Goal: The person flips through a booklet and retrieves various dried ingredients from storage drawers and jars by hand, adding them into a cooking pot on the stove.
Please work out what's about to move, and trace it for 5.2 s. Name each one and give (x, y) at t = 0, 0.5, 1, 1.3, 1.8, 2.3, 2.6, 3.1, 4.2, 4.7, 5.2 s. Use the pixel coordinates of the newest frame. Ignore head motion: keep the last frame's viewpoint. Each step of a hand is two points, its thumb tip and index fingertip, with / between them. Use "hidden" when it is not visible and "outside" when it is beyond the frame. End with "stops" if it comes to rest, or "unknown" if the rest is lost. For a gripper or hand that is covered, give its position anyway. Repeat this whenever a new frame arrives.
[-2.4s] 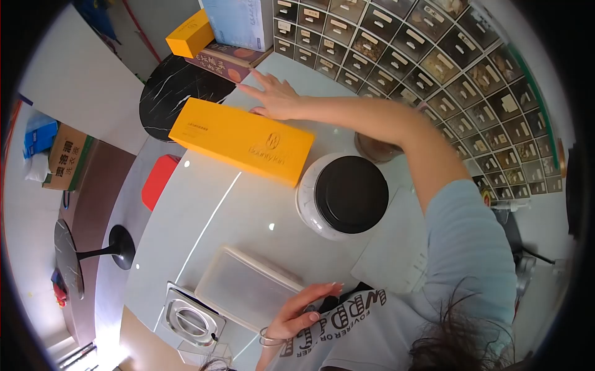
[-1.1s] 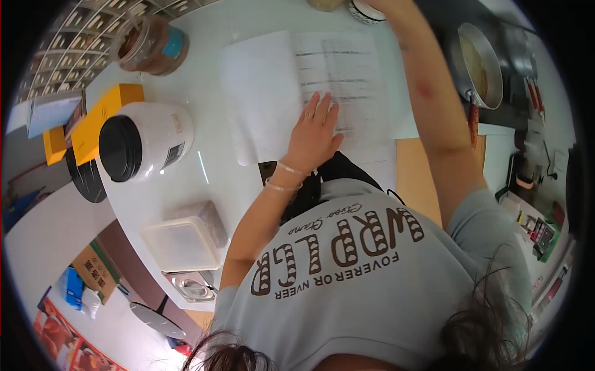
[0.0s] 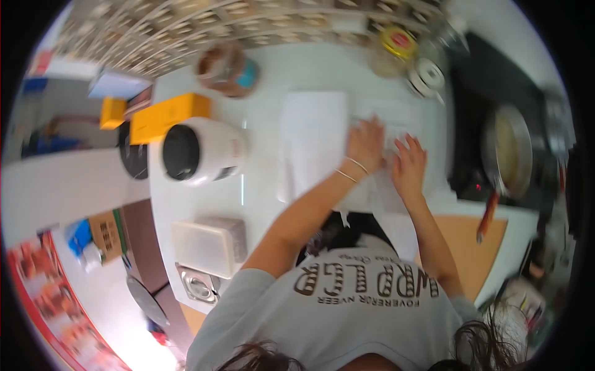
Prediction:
left hand: (381, 158)/(380, 126) (317, 219)/(316, 186) (131, 341)/(117, 317) (114, 364)/(100, 344) outside/(99, 364) (129, 368)/(107, 362) (131, 297)/(130, 285) (163, 290)/(154, 278) (147, 300)/(145, 285) (144, 304)/(146, 289) (148, 299)/(146, 286)
right hand: (396, 156)/(396, 141) (266, 90)/(253, 78) (159, 94)/(151, 84) (34, 110)/(39, 84) unknown

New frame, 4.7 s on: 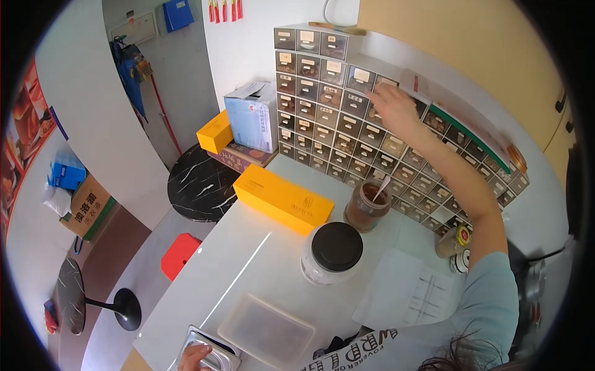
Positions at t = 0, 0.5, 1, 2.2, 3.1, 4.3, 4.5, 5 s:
left hand: (207, 369)/(207, 349) (198, 361)/(196, 343) (209, 359)/(197, 341) (196, 344)/(197, 330) (199, 338)/(199, 327) (199, 347)/(200, 339) (200, 350)/(199, 341) (196, 349)/(196, 337)
right hand: (384, 110)/(372, 95) (334, 118)/(326, 106) (337, 122)/(327, 107) (326, 150)/(315, 135) (302, 129)/(293, 113) (327, 189)/(320, 170) (324, 191)/(319, 173) (290, 184)/(293, 179)

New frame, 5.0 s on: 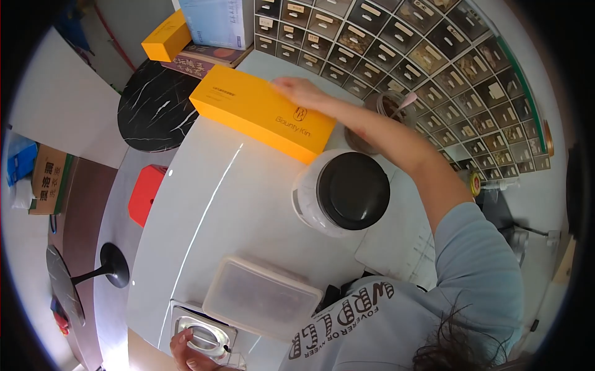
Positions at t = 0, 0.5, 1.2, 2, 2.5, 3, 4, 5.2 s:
long yellow box: (263, 112) (250, 124) stops
left hand: (187, 349)/(181, 332) (184, 349)/(179, 327) (193, 366)/(185, 340) outside/(196, 354) outside/(202, 368) outside/(207, 370) unknown
right hand: (273, 88)/(277, 82) (253, 108)/(259, 94) (378, 130)/(378, 121) (364, 66)/(374, 37) (373, 67)/(385, 38) (390, 55)/(401, 27) (383, 83)/(387, 61) (396, 128)/(402, 121)

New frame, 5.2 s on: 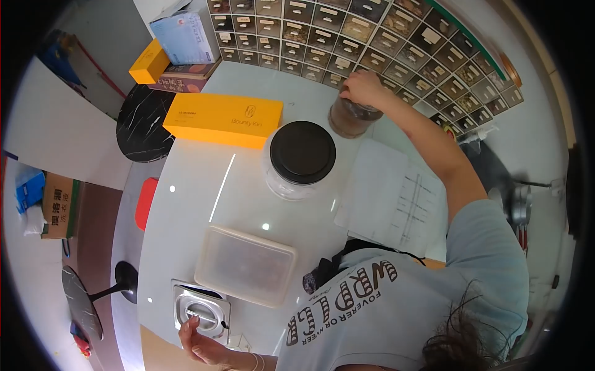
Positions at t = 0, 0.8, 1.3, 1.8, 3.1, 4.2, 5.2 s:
clear plastic drawer of dark dried herbs: outside outside outside outside outside outside (465, 183)
left hand: (194, 350)/(185, 323) (186, 325)/(183, 305) (185, 319)/(185, 304) (186, 315)/(186, 301) (174, 302)/(173, 288) (179, 319)/(172, 298) (424, 180)/(426, 154)
right hand: (344, 96)/(350, 89) (274, 71)/(261, 55) (276, 76)/(257, 63) (272, 74)/(257, 63) (268, 16)/outside outside (463, 226)/(466, 218)

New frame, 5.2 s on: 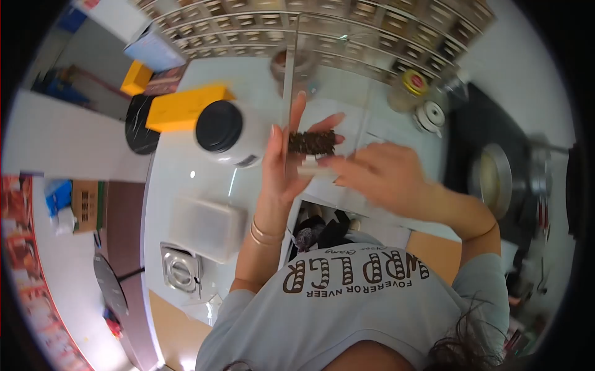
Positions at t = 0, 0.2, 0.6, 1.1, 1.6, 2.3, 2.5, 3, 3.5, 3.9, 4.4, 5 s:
clear plastic drawer of dark dried herbs: (321, 116) (422, 128) (486, 158) (502, 167) (509, 167) (475, 132) (456, 123) (328, 80) (139, 48) (156, 35) (153, 11) hidden
pinch of dark dried herbs: hidden hidden hidden (489, 178) (507, 170) (503, 178) hidden hidden hidden hidden hidden hidden
left hand: (266, 126)/(302, 98) (384, 118)/(401, 111) (465, 139)/(473, 157) (491, 152)/(491, 167) (506, 152)/(504, 161) (465, 121)/(467, 124) (441, 113)/(449, 118) (280, 87)/(314, 76) (127, 161)/(143, 135) (151, 200)/(165, 178) (151, 205)/(164, 187) (188, 199)/(210, 173)
right hand: (360, 178)/(350, 165) (436, 153)/(429, 135) (479, 186)/(475, 179) (491, 187)/(486, 178) (510, 169)/(506, 162) (508, 179)/(506, 172) (495, 187)/(500, 176) (445, 106)/(444, 86) (150, 57)/(152, 51) (149, 44)/(155, 39) (149, 24)/(139, 20) (214, 40)/(205, 39)

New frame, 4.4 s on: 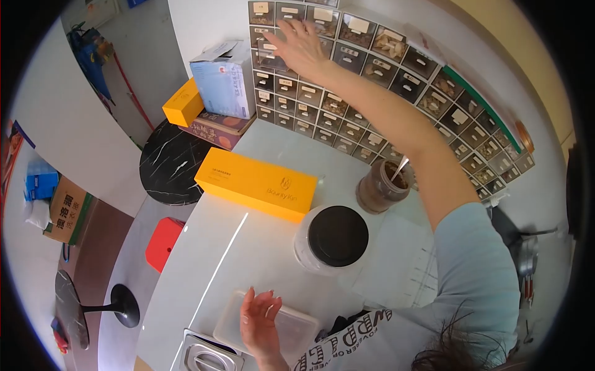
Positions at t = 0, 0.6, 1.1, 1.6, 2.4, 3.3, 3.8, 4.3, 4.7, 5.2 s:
left hand: (243, 317)/(251, 289) (363, 330)/(364, 297) (403, 315)/(413, 306) (403, 324)/(415, 314) (406, 319)/(416, 302) (420, 284)/(431, 258) stops
right hand: (276, 53)/(267, 40) (371, 138)/(358, 129) (437, 286)/(440, 281) (429, 297)/(435, 285) (430, 300)/(438, 288) (432, 300)/(439, 288) (433, 298)/(440, 288) (457, 265)/(459, 256) (482, 213)/(481, 204) (524, 175)/(528, 170)

